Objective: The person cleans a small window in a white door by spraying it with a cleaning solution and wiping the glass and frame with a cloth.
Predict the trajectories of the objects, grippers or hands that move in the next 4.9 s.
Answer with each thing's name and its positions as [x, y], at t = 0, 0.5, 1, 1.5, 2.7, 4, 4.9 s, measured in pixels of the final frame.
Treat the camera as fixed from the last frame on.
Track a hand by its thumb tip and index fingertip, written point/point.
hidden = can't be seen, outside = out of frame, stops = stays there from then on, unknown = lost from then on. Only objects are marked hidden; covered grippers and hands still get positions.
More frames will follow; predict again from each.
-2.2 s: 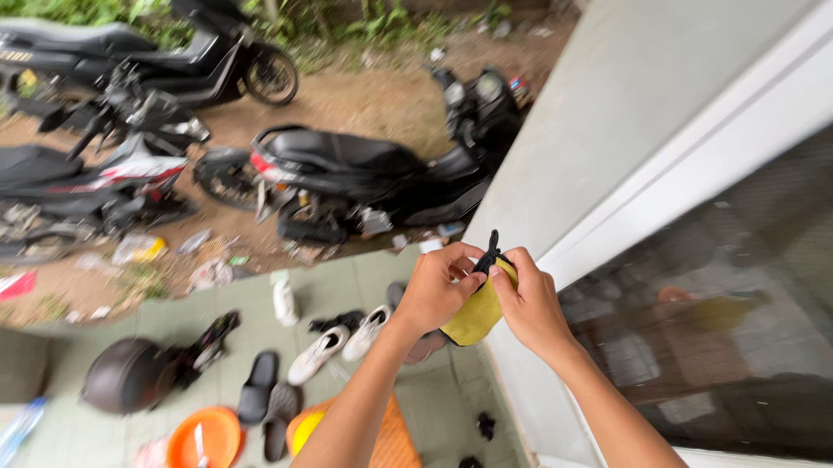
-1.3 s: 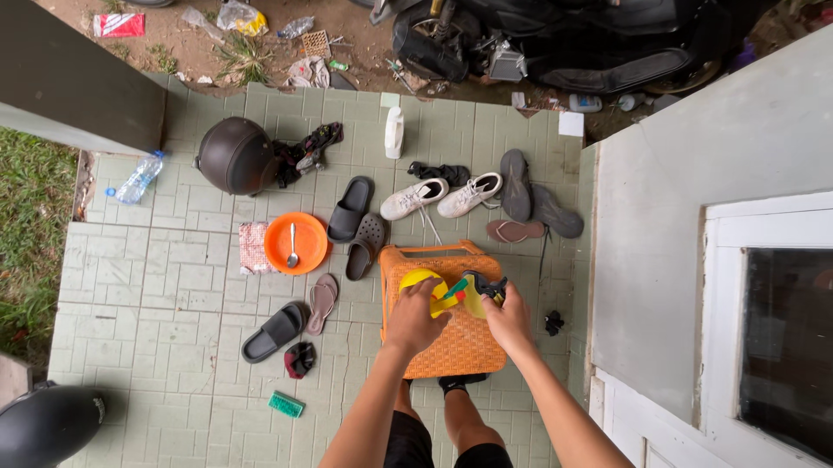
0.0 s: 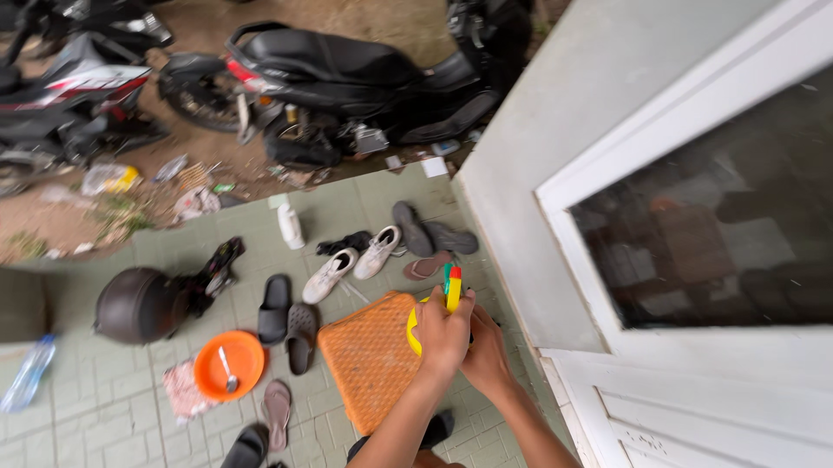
yellow spray bottle: [432, 319] [633, 339] outside outside hidden hidden hidden
yellow and gray cloth: [470, 333] [637, 326] outside outside hidden hidden hidden
left hand: [471, 293]/[460, 310] [716, 376]/[666, 274] outside outside unknown
right hand: [447, 337]/[451, 314] [629, 349]/[633, 328] outside outside unknown

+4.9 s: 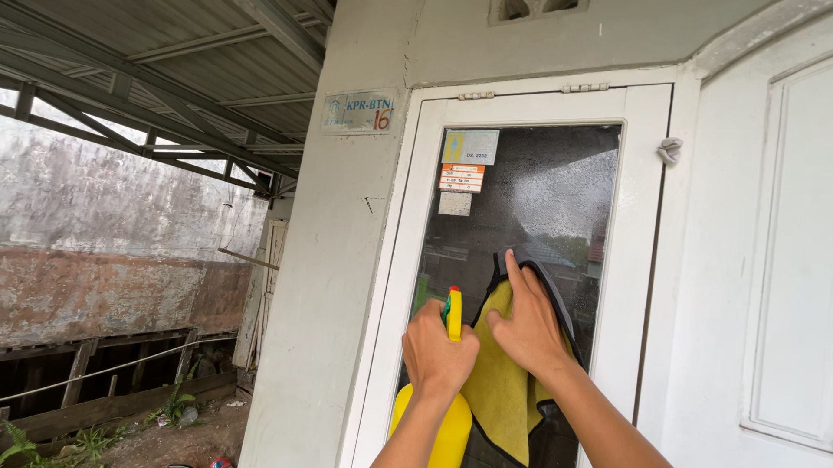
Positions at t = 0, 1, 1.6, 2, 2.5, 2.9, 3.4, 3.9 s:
yellow spray bottle: [436, 403] [418, 405] [470, 418] [560, 435] [621, 454] [591, 454] [492, 423] [427, 417]
yellow and gray cloth: [518, 358] [510, 359] [589, 375] [696, 411] [738, 430] [702, 420] [579, 386] [517, 380]
left hand: [458, 332]/[451, 331] [444, 331]/[432, 317] [506, 343]/[482, 310] [595, 360]/[577, 331] [658, 379]/[642, 367] [623, 374]/[605, 362] [512, 338]/[495, 323] [449, 332]/[433, 314]
right hand: [495, 315]/[517, 250] [489, 315]/[512, 252] [567, 324]/[595, 264] [649, 351]/[686, 290] [694, 364]/[734, 301] [661, 360]/[695, 298] [556, 333]/[583, 272] [502, 331]/[529, 271]

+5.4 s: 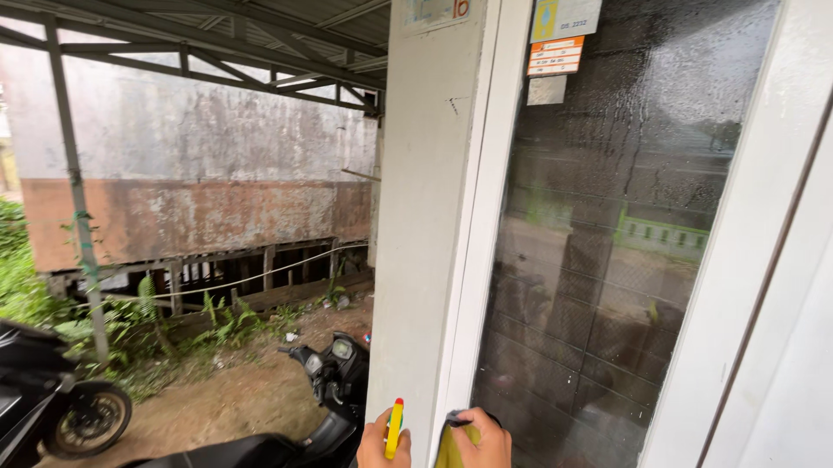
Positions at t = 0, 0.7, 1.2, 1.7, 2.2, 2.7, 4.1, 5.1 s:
yellow spray bottle: [392, 439] outside outside outside outside outside hidden hidden
yellow and gray cloth: [458, 442] outside outside outside outside outside outside outside
left hand: [403, 438]/[390, 410] outside outside outside outside outside outside outside
right hand: [457, 426]/[461, 419] outside outside outside outside outside outside outside

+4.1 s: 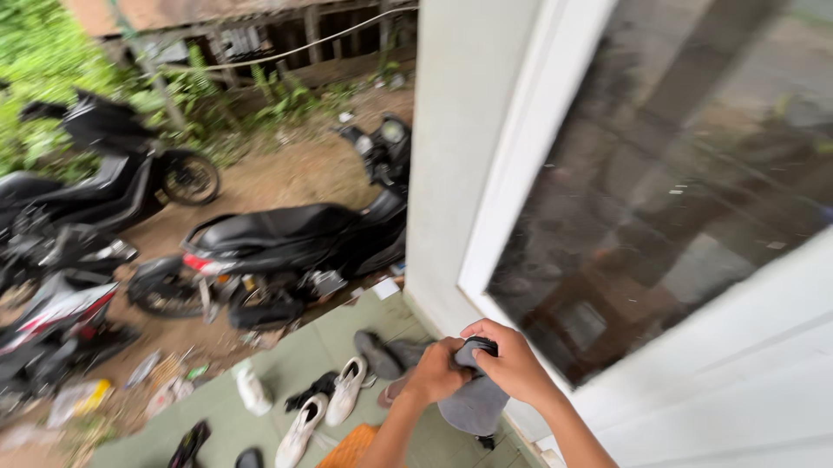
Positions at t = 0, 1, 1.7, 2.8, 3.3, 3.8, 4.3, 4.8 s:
yellow and gray cloth: [472, 393] [702, 358] outside outside hidden hidden hidden hidden
left hand: [466, 375]/[467, 352] [660, 317]/[665, 307] [697, 220]/[687, 216] outside unknown
right hand: [475, 352]/[465, 337] [785, 345]/[792, 346] [806, 231]/outside outside unknown

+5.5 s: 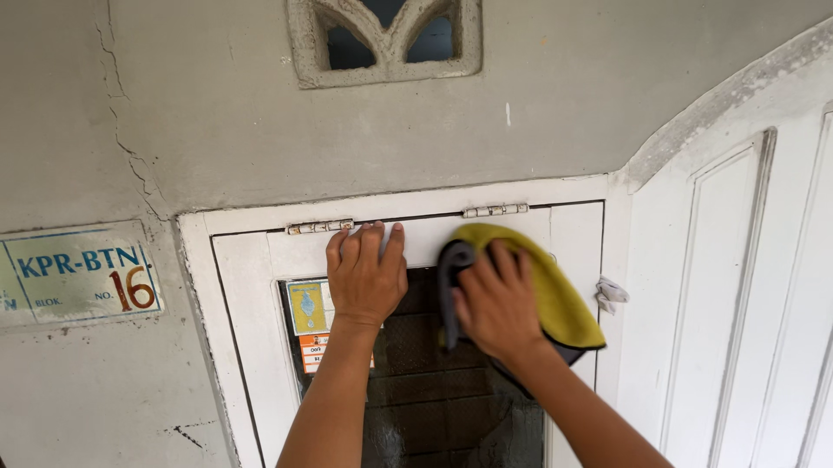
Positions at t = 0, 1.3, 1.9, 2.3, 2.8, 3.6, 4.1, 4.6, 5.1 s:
yellow and gray cloth: [518, 296] [410, 309] [411, 310] [436, 311] [478, 318] [358, 338] [394, 327] [327, 340] [358, 330]
left hand: [395, 246]/[397, 226] [424, 256]/[386, 218] [431, 251]/[397, 213] [450, 247]/[414, 208] [507, 271]/[478, 231] [377, 280]/[336, 248] [442, 295]/[433, 247] [367, 289]/[327, 251] [396, 288]/[380, 241]
right hand: [455, 292]/[466, 273] [539, 253]/[534, 219] [522, 262]/[529, 217] [521, 265]/[528, 220] [525, 262]/[531, 218] [509, 276]/[502, 235] [447, 278]/[447, 237] [428, 251]/[429, 240] [434, 252]/[430, 239]

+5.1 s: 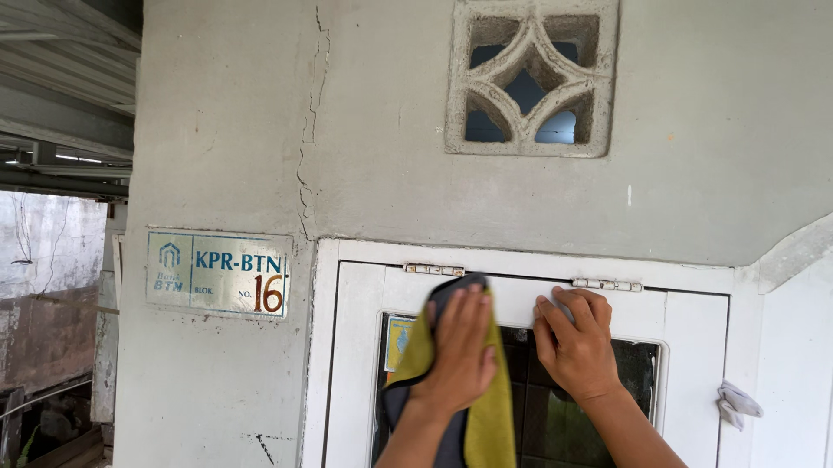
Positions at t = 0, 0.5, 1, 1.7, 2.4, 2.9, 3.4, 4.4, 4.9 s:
yellow and gray cloth: [450, 380] [398, 377] [376, 358] [369, 373] [346, 388] [348, 374] [354, 358] [374, 352] [335, 386]
left hand: [493, 346]/[486, 295] [433, 339]/[416, 292] [412, 312]/[383, 265] [411, 332]/[383, 283] [385, 366]/[352, 318] [381, 352]/[346, 304] [388, 317]/[358, 270] [414, 318]/[387, 269] [376, 378]/[345, 330]
right hand: [541, 314]/[540, 300] [475, 295]/[473, 272] [468, 298]/[458, 268] [444, 293]/[451, 262] stops

